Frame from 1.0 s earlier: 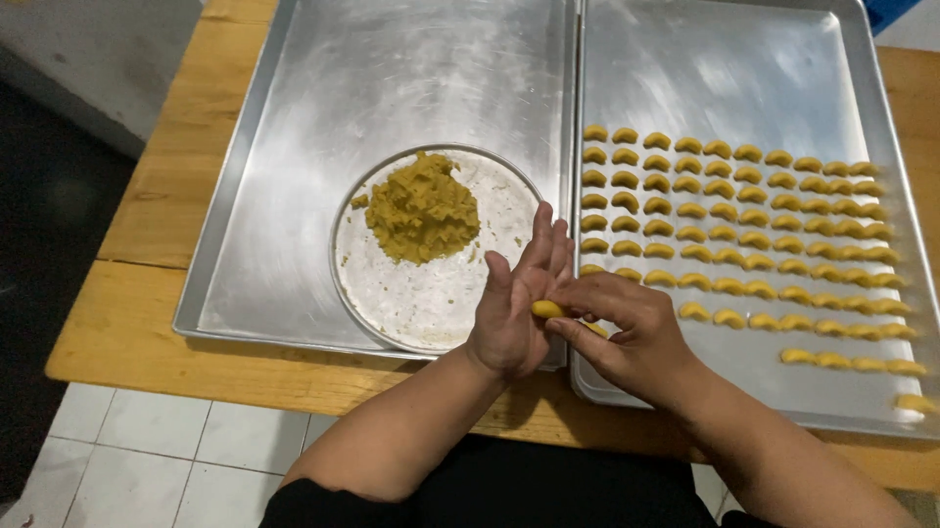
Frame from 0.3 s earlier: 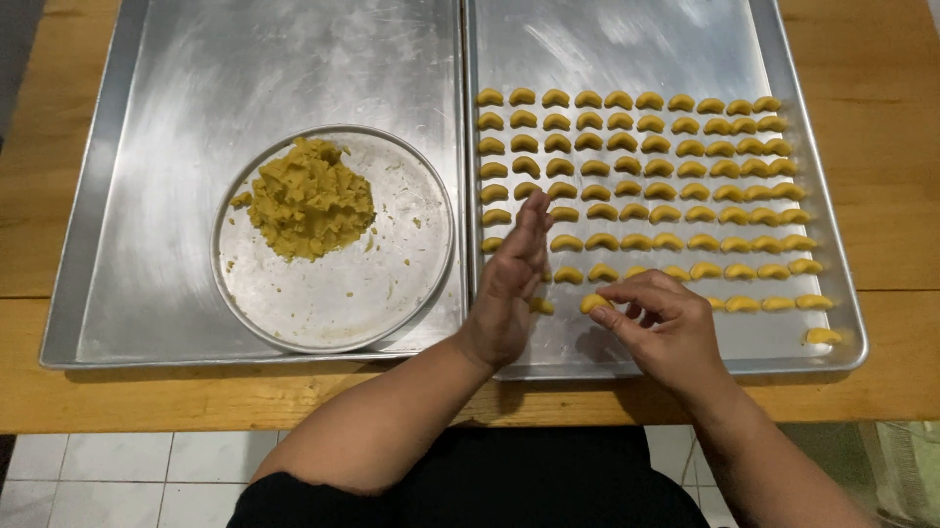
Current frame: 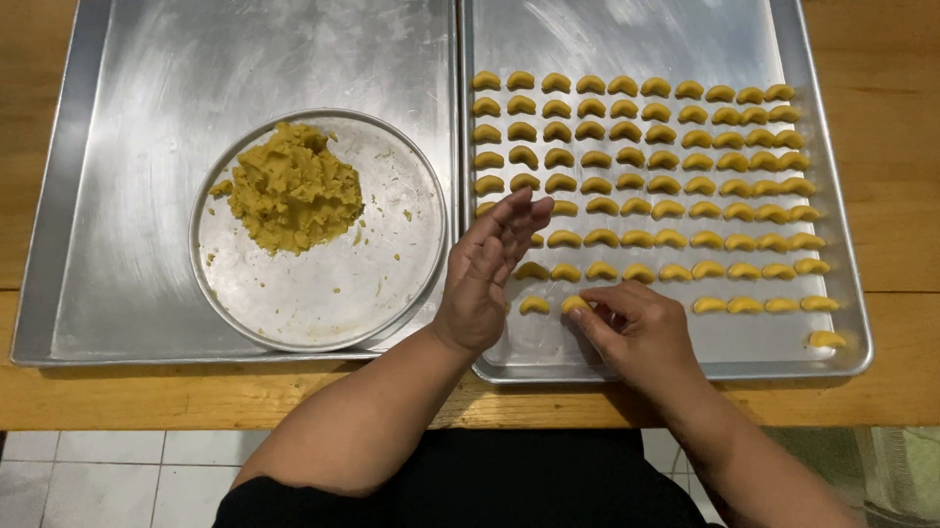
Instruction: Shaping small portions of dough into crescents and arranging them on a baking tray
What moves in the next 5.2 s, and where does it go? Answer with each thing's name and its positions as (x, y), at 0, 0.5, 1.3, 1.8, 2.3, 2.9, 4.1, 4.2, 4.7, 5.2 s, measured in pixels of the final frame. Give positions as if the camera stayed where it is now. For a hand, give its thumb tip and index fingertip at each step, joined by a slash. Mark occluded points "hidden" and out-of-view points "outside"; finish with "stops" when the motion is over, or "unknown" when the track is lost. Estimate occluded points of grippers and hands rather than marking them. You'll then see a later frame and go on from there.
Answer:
left hand: (488, 244)/(522, 192) (496, 235)/(522, 199) (489, 228)/(514, 198) (479, 222)/(508, 196) (239, 189)/(254, 159) (222, 189)/(236, 169) (218, 202)/(296, 192) (206, 198)/(290, 180) (154, 403)/(98, 247) (197, 215)/(273, 180)
right hand: (574, 310)/(582, 295) (570, 316)/(576, 292) (569, 280)/(571, 256) (566, 279)/(570, 250) (439, 250)/(429, 228) (333, 196)/(318, 167) (230, 194)/(218, 134) (197, 313)/(164, 195) (203, 320)/(161, 174) (207, 405)/(140, 264)

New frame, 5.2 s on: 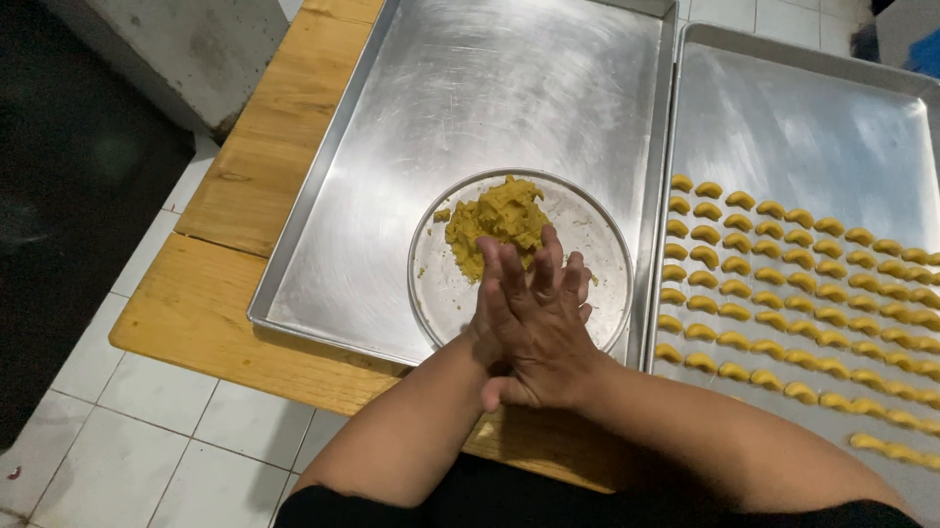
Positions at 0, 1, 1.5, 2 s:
left hand: (475, 244)/(561, 234) (480, 235)/(579, 239) (478, 214)/(577, 210) (466, 238)/(554, 208)
right hand: (474, 415)/(480, 282) (493, 397)/(510, 266) (511, 342)/(534, 228) (498, 349)/(533, 235)

